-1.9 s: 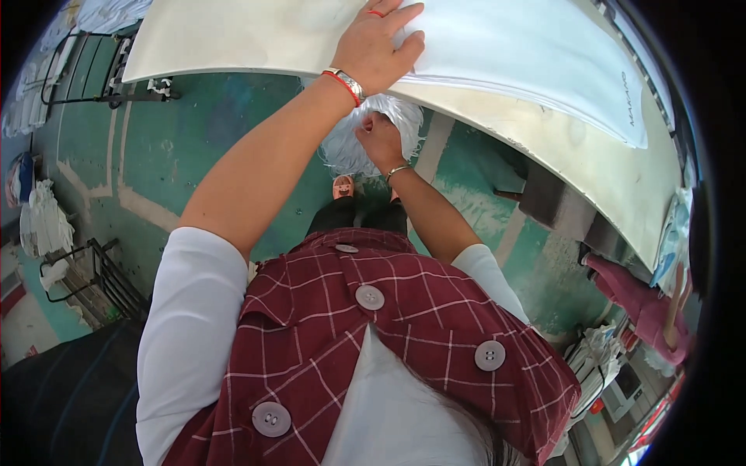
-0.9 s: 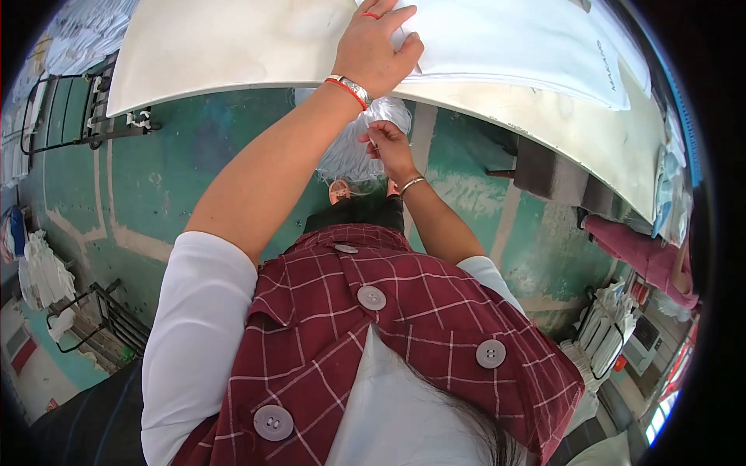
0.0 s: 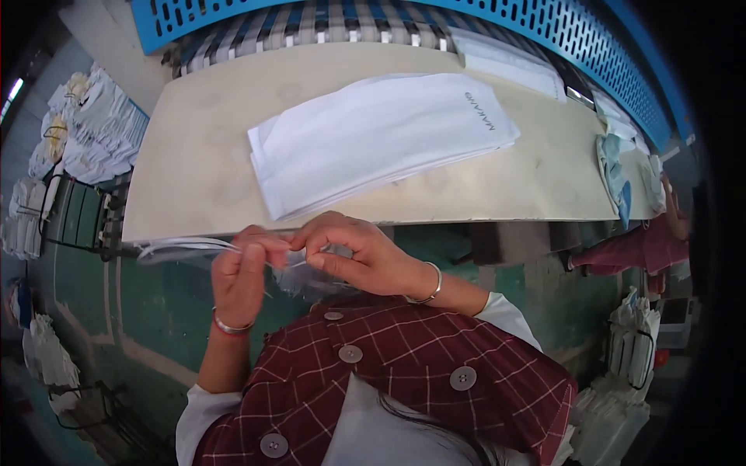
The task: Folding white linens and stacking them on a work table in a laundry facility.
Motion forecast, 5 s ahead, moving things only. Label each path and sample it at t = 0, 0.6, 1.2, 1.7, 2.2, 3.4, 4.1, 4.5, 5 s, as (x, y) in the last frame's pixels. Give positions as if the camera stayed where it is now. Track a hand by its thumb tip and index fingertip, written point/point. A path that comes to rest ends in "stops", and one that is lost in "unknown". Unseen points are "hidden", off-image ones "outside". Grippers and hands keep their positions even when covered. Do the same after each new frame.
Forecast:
white tying string: (291, 256) (294, 270) (376, 269) (478, 273) stops
white tying string: (210, 245) (218, 263) hidden hidden (299, 311) hidden (381, 301) stops
white MAKANO pillowcase: (508, 64) (508, 64) (508, 64) (508, 64) (508, 64) (508, 64) (497, 65) (461, 65) (352, 197)
left hand: (258, 249)/(287, 243) (166, 202)/(182, 200) (311, 69)/(322, 82) (289, 111)/(304, 124) (90, 259)/(106, 257) (276, 197)/(274, 180) (418, 83)/(429, 68) (252, 70)/(296, 57) (226, 241)/(217, 219)
right hand: (312, 254)/(311, 250) (336, 281)/(344, 287) (388, 305)/(392, 311) (394, 295)/(404, 276) (367, 294)/(366, 298) (468, 216)/(472, 192) (449, 86)/(442, 78) (505, 126)/(504, 109) (456, 135)/(449, 116)

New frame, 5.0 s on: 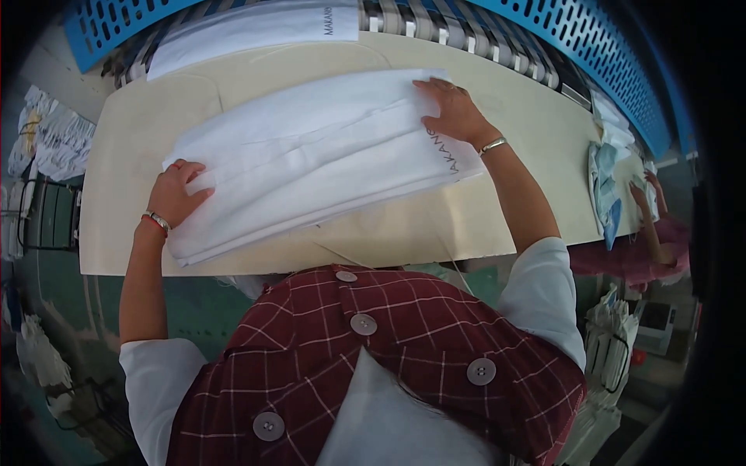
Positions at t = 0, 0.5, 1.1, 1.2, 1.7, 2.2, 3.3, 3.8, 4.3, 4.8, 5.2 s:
white MAKANO pillowcase: (312, 151) (289, 158) (305, 165) (311, 169) (304, 162) (272, 161) hidden hidden hidden hidden hidden
white MAKANO pillowcase: (256, 31) (256, 31) (256, 31) (256, 31) (256, 31) (230, 21) (327, 170) (323, 169) (336, 187) stops
left hand: (206, 189)/(200, 169) (166, 177)/(158, 149) (182, 254)/(197, 216) (198, 254)/(210, 220) (232, 204)/(227, 171) (237, 199)/(231, 161) (196, 253)/(214, 220) (218, 233)/(214, 202) (228, 223)/(221, 187) (307, 224)/(309, 184) (308, 228)/(313, 188)
right hand: (430, 105)/(424, 87) (415, 83)/(410, 55) (457, 154)/(432, 137) (447, 168)/(426, 148) (410, 117)/(401, 98) (268, 26)/(267, 23) (473, 167)/(458, 154) (434, 132)/(430, 106) (440, 153)/(446, 125) (456, 115)/(460, 92) (444, 64)/(445, 50)

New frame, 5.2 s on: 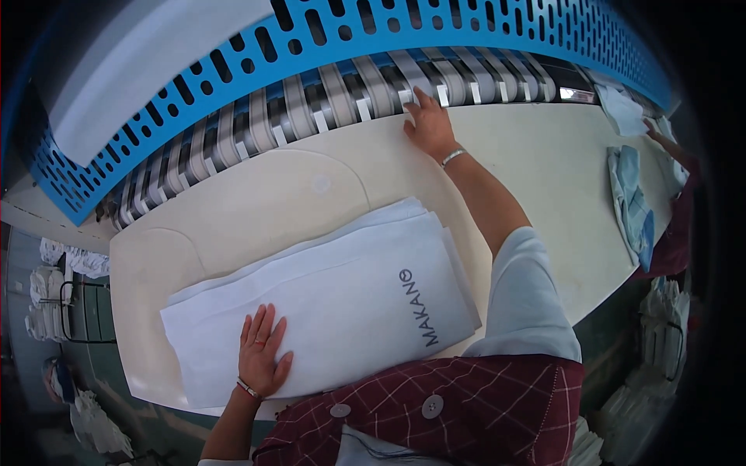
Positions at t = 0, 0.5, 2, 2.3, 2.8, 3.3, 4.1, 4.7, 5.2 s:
white MAKANO pillowcase: hidden (454, 65) (312, 276) (320, 273) (322, 291) (310, 300) stops
left hand: (287, 354)/(284, 320) (291, 350)/(286, 317) (194, 363)/(198, 360) (202, 361)/(198, 366) (202, 374)/(200, 379) (225, 363)/(209, 345) (221, 367)/(208, 344) (227, 372)/(214, 350) (219, 364)/(204, 340)
right hand: (410, 125)/(407, 107) (401, 99)/(397, 85) (449, 302)/(422, 294) (436, 313)/(422, 291) (450, 313)/(458, 275) (413, 315)/(416, 278) (421, 330)/(425, 295) (412, 323)/(415, 292) (400, 298)/(396, 270)

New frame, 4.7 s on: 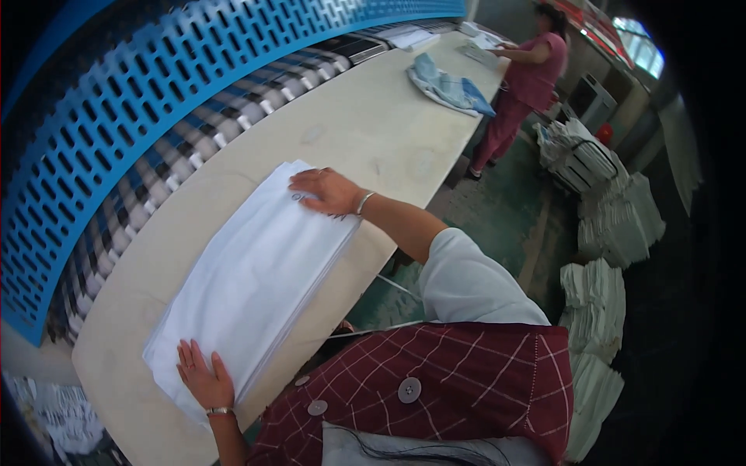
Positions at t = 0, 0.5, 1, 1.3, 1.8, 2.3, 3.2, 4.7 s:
white MAKANO pillowcase: hidden hidden hidden hidden (109, 208) (137, 228) (235, 275) (246, 280)
left hand: (213, 353)/(192, 339) (202, 346)/(179, 334) (200, 345)/(177, 333) (197, 345)/(174, 332) (189, 332)/(167, 317) (142, 291)/(117, 278) (202, 384)/(193, 360) (202, 389)/(189, 361)
right hand: (307, 203)/(297, 187) (288, 191)/(275, 178) (286, 190)/(273, 177) (230, 160)/(220, 156) (151, 154)/(141, 154) (155, 124)/(133, 129) (325, 186)/(300, 185) (302, 200)/(282, 178)

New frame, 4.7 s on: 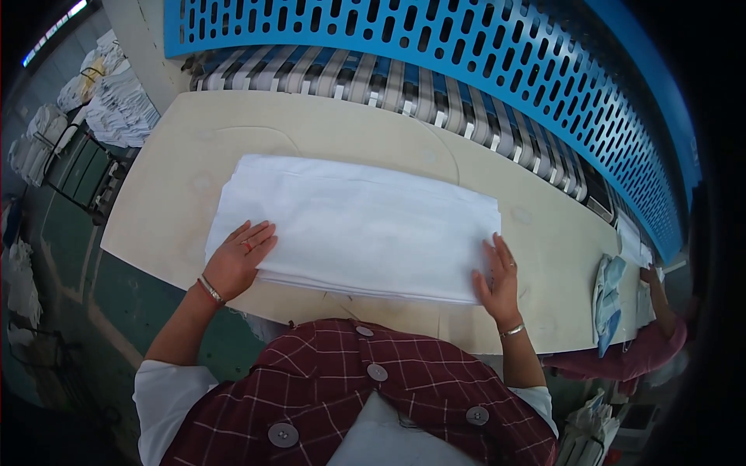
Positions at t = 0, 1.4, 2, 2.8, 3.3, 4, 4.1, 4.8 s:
white MAKANO pillowcase: hidden hidden hidden (543, 188) (543, 188) (543, 188) (543, 188) (536, 172)
left hand: (252, 265)/(275, 242) (293, 251)/(297, 225) (324, 257)/(332, 238) (316, 254)/(325, 234) (316, 254)/(326, 233) (390, 291)/(395, 257) (406, 293)/(409, 257) (424, 271)/(435, 239)
right hand: (475, 273)/(484, 245) (479, 295)/(493, 268) (477, 304)/(492, 276) (475, 303)/(489, 277) (476, 301)/(489, 275) (510, 300)/(518, 277) (527, 285)/(531, 267) (515, 185)/(512, 181)

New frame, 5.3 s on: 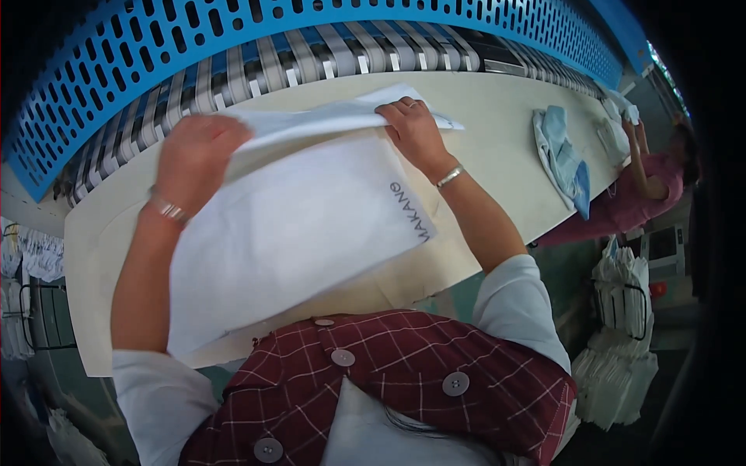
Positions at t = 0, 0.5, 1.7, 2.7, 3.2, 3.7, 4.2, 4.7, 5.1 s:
white MAKANO pillowcase: (321, 119) (299, 237) (358, 242) (348, 238) (248, 68) (155, 239) (216, 268) (227, 290) (243, 307)
left hand: (225, 157)/(241, 147) (206, 244)/(198, 216) (181, 250)/(170, 230) (176, 255)/(168, 244) (6, 193)/(10, 176) (48, 249)/(54, 245) (102, 305)/(101, 299) (110, 325)/(83, 301) (146, 280)/(134, 250)
right hand: (385, 136)/(376, 120) (419, 184)/(411, 162) (431, 216)/(431, 204) (441, 205)/(445, 198) (611, 84)/(611, 80) (397, 76)/(400, 67) (404, 173)/(423, 152) (396, 216)/(412, 174) (331, 234)/(336, 188)

